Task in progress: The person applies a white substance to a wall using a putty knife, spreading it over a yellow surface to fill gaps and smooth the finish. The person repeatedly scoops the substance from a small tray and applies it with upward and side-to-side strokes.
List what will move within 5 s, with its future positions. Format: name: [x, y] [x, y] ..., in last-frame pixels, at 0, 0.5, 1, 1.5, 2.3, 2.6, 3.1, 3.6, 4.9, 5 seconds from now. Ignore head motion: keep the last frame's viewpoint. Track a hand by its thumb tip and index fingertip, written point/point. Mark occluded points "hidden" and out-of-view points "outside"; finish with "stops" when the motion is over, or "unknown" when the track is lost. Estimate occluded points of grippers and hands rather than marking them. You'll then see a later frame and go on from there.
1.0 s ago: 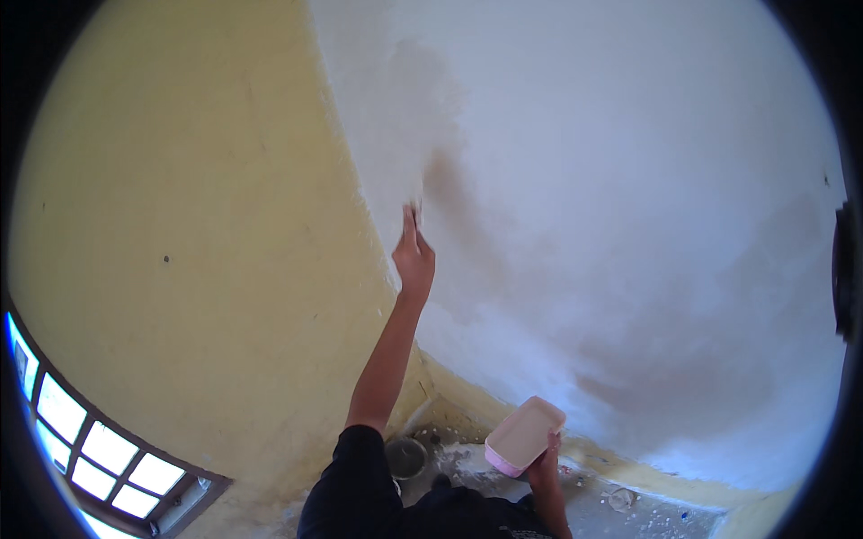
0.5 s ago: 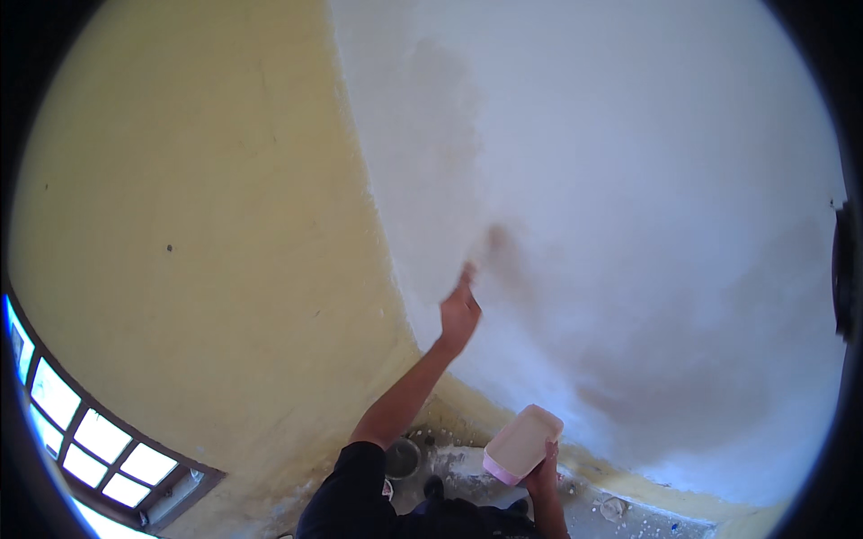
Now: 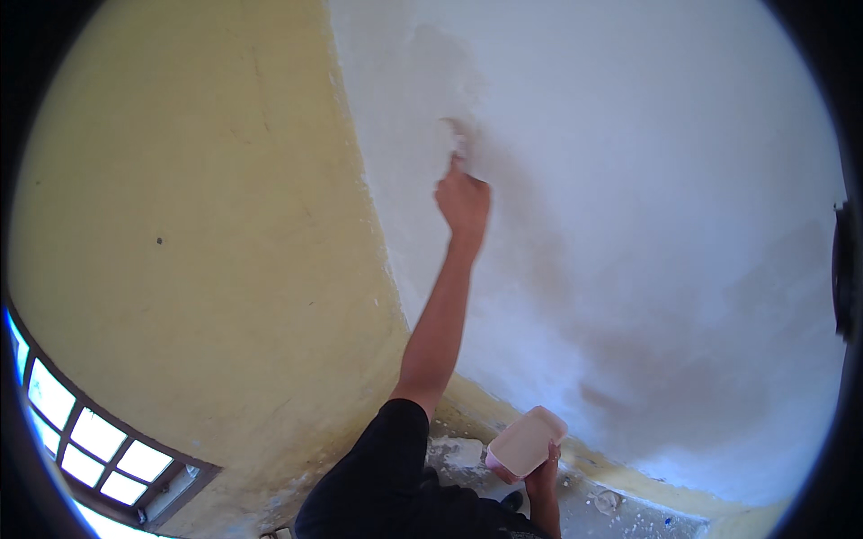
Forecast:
wide white-coated paintbrush: [453, 143] [443, 160] [466, 245] [446, 132] [493, 203] [389, 141] [405, 163] [414, 162] [389, 162] [382, 155]
pink plastic paint tray: [525, 445] [525, 443] [517, 424] [519, 431] [507, 422] [506, 418] [503, 419] [506, 415] [485, 415] [484, 415]
left hand: [465, 178]/[458, 157] [454, 197]/[437, 169] [465, 284]/[461, 255] [468, 168]/[456, 144] [484, 247]/[492, 208] [396, 175]/[390, 144] [394, 198]/[405, 168] [418, 208]/[415, 174] [407, 201]/[398, 172] [409, 196]/[399, 167]
right hand: [556, 441]/[549, 426] [554, 444]/[548, 428] [546, 423]/[537, 409] [547, 428]/[536, 415] [532, 424]/[526, 409] [532, 420]/[524, 407] [529, 422]/[524, 408] [533, 418]/[527, 404] [510, 415]/[504, 401] [509, 414]/[504, 401]

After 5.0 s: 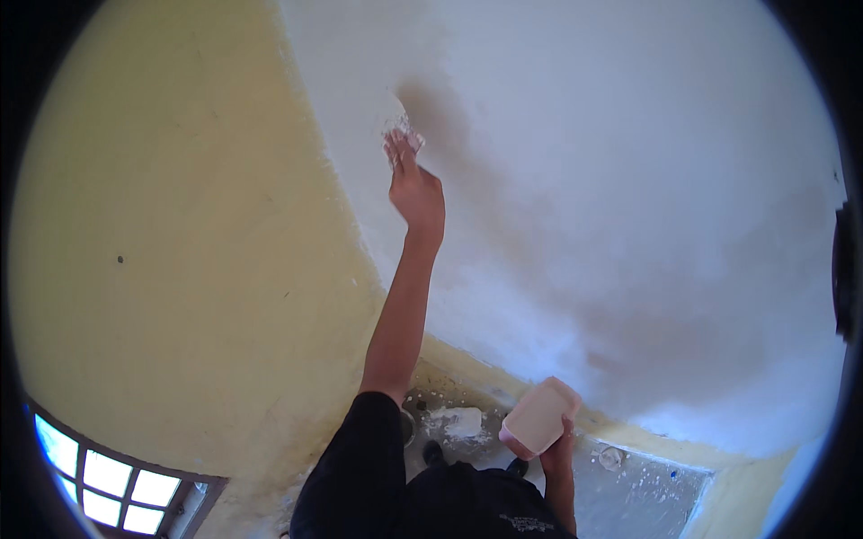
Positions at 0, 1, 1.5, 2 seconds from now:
wide white-coated paintbrush: [396, 128] [527, 155] [411, 182] [353, 215]
pink plastic paint tray: [539, 418] [534, 413] [538, 410] [530, 402]
left hand: [437, 180]/[423, 144] [531, 218]/[527, 165] [430, 220]/[418, 189] [364, 219]/[363, 220]

